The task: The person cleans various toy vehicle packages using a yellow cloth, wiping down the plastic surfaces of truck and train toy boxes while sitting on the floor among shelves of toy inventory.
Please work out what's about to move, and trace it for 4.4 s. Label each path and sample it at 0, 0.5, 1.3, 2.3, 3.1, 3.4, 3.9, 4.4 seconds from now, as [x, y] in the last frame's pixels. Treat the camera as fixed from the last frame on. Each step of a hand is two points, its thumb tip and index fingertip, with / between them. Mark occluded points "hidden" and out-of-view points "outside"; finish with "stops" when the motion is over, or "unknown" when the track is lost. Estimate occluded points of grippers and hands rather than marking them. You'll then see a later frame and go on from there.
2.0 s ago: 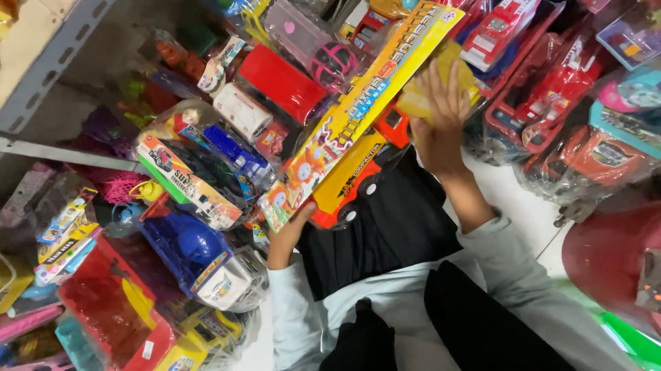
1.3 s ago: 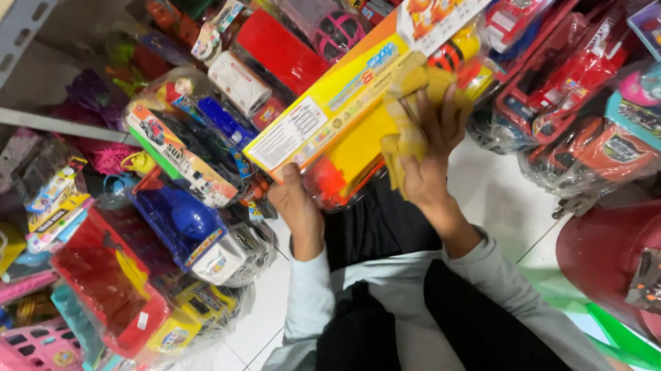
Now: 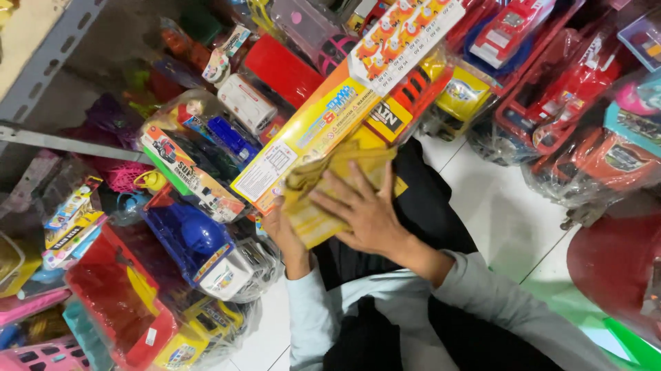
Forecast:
packaged yellow and orange toy train: [351, 118] [356, 123] [369, 123] [367, 123] [365, 127] [345, 111] [339, 103] [321, 101]
yellow cloth: [333, 191] [435, 100] [457, 91] [463, 106] [399, 139] [409, 98] [397, 106] [361, 138]
left hand: [283, 196]/[290, 182] [276, 195]/[290, 180] [284, 189]/[300, 178] [275, 178]/[289, 166] [286, 185]/[306, 181] [249, 150]/[270, 141] [242, 148]/[270, 139] [251, 172]/[274, 157]
right hand: [333, 227]/[315, 193] [420, 135]/[426, 88] [454, 100]/[457, 75] [451, 118]/[456, 98] [384, 173]/[394, 136] [378, 131]/[397, 88] [369, 136]/[386, 91] [359, 176]/[356, 140]

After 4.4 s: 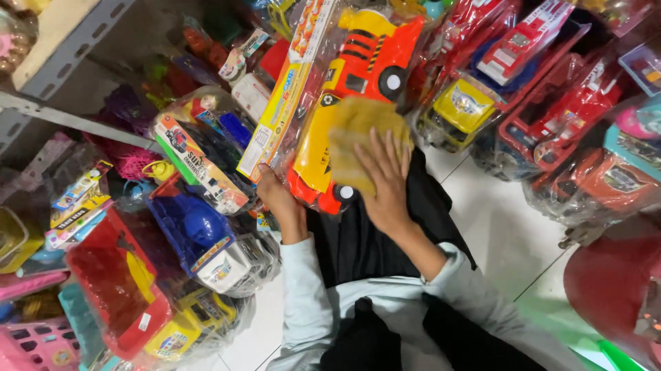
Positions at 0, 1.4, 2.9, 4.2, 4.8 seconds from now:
packaged yellow and orange toy train: [330, 103] [367, 142] [362, 80] [381, 123] [331, 165]
yellow cloth: [367, 139] [453, 109] [450, 117] [522, 101] [394, 58]
left hand: [257, 165]/[281, 153] [273, 180]/[286, 164] [296, 129]/[315, 129] [279, 163]/[280, 148] [268, 219]/[260, 205]
right hand: [362, 176]/[362, 140] [432, 138]/[439, 104] [422, 152]/[417, 147] [499, 122]/[508, 102] [389, 88]/[394, 47]

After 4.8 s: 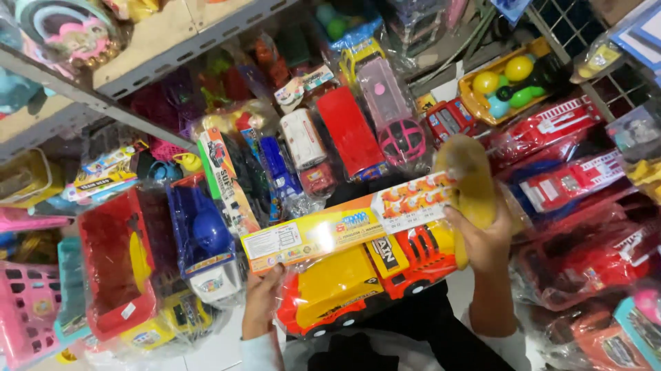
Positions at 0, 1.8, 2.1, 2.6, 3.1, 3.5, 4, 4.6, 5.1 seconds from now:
packaged yellow and orange toy train: [362, 253] [397, 200] [398, 197] [425, 187] [392, 175] [401, 169] [408, 148] [413, 158] [425, 222]
yellow cloth: [467, 185] [410, 175] [413, 170] [362, 171] [434, 164] [447, 163] [392, 205] [475, 147] [597, 252]
left hand: [281, 270]/[278, 249] [17, 336]/[3, 304] [268, 210]/[260, 191] [314, 178]/[316, 172] [299, 180]/[302, 174] [305, 182]/[307, 176] [336, 186]/[345, 182] [349, 210]/[355, 200] [360, 263]/[376, 253]
right hand: [450, 211]/[471, 175] [390, 188]/[399, 168] [392, 184]/[400, 161] [359, 210]/[359, 160] [400, 196]/[424, 165] [413, 190]/[432, 162] [380, 232]/[396, 200] [463, 165]/[464, 153] [576, 284]/[577, 250]

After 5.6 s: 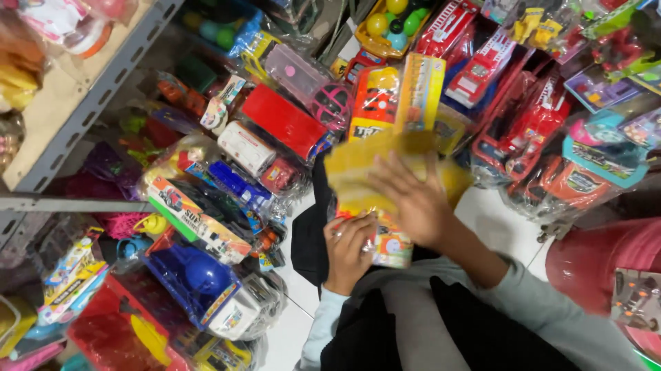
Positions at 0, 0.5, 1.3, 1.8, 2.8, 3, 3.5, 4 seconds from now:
packaged yellow and orange toy train: [393, 144] [406, 169] [397, 168] [399, 144] [384, 147] [385, 147] [398, 136] [353, 120]
yellow cloth: [387, 173] [391, 147] [422, 121] [594, 119] [446, 102] [478, 76] [379, 135] [333, 169]
left hand: [370, 238]/[373, 223] [390, 249]/[390, 235] [352, 207]/[353, 195] [331, 170]/[315, 142] [308, 168]/[310, 163] [320, 166]/[312, 153] [295, 173]/[302, 166] [281, 169]/[291, 164]
right hand: [387, 204]/[369, 168] [362, 179]/[350, 161] [391, 134]/[384, 125] [607, 162]/[595, 113] [444, 109]/[461, 90] [461, 119]/[474, 99] [372, 166]/[381, 130] [337, 199]/[338, 157]

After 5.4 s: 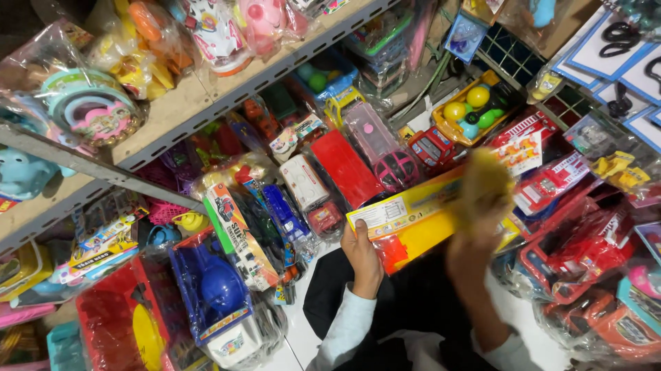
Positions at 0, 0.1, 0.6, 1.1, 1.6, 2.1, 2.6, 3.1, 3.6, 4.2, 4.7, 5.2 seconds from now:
packaged yellow and orange toy train: [439, 206] [448, 197] [429, 224] [410, 239] [429, 224] [470, 229] [435, 235] [443, 220] [428, 216] [429, 225] [459, 239] [417, 241]
yellow cloth: [483, 194] [433, 221] [473, 175] [425, 229] [481, 195] [389, 239] [535, 205] [443, 202] [469, 207] [518, 202] [399, 254] [472, 240]
left hand: [358, 220]/[367, 210] [360, 219]/[369, 209] [359, 228]/[365, 225] [332, 241]/[340, 238] [339, 236]/[351, 233] [356, 237]/[363, 233] [335, 227]/[345, 228] [341, 228]/[355, 217] [348, 228]/[363, 217] [321, 234]/[342, 233] [349, 244]/[354, 229] [321, 246]/[342, 242]
right hand: [460, 232]/[484, 204] [419, 255]/[437, 223] [448, 205]/[460, 169] [426, 213]/[440, 192] [499, 193]/[495, 177] [405, 259]/[413, 219] [540, 218]/[565, 193] [412, 243]/[428, 203] [445, 239]/[461, 213] [496, 205]/[510, 169] [374, 266]/[371, 232] [480, 225]/[494, 206]

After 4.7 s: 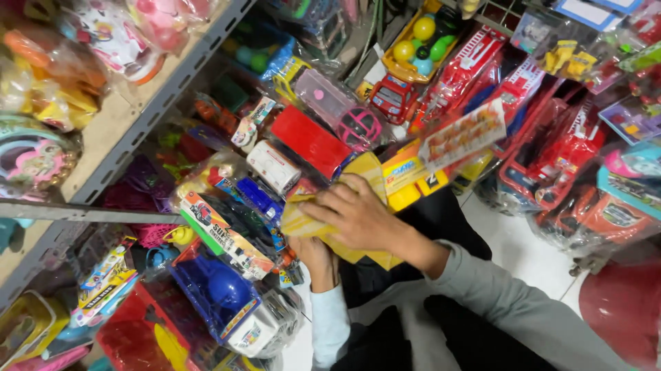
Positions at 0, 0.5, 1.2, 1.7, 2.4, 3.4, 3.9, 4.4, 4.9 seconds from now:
packaged yellow and orange toy train: [401, 175] [362, 191] [394, 175] [363, 192] [356, 203] [388, 166] [386, 175] [393, 186] [386, 163]
yellow cloth: [341, 211] [411, 173] [340, 215] [433, 164] [414, 192] [352, 205] [416, 181] [427, 178] [484, 147]
left hand: [299, 218]/[302, 201] [271, 230]/[293, 217] [288, 221]/[300, 207] [275, 237]/[299, 220] [293, 248]/[313, 230] [317, 227]/[331, 212] [308, 227]/[323, 218] [304, 222]/[324, 213] [299, 195]/[318, 190]
right hand: [322, 231]/[307, 201] [413, 155]/[421, 133] [331, 217]/[321, 182] [442, 161]/[434, 141] [429, 190]/[414, 169] [361, 218]/[354, 183] [402, 191]/[408, 171] [429, 182]/[425, 160] [466, 143]/[466, 135]

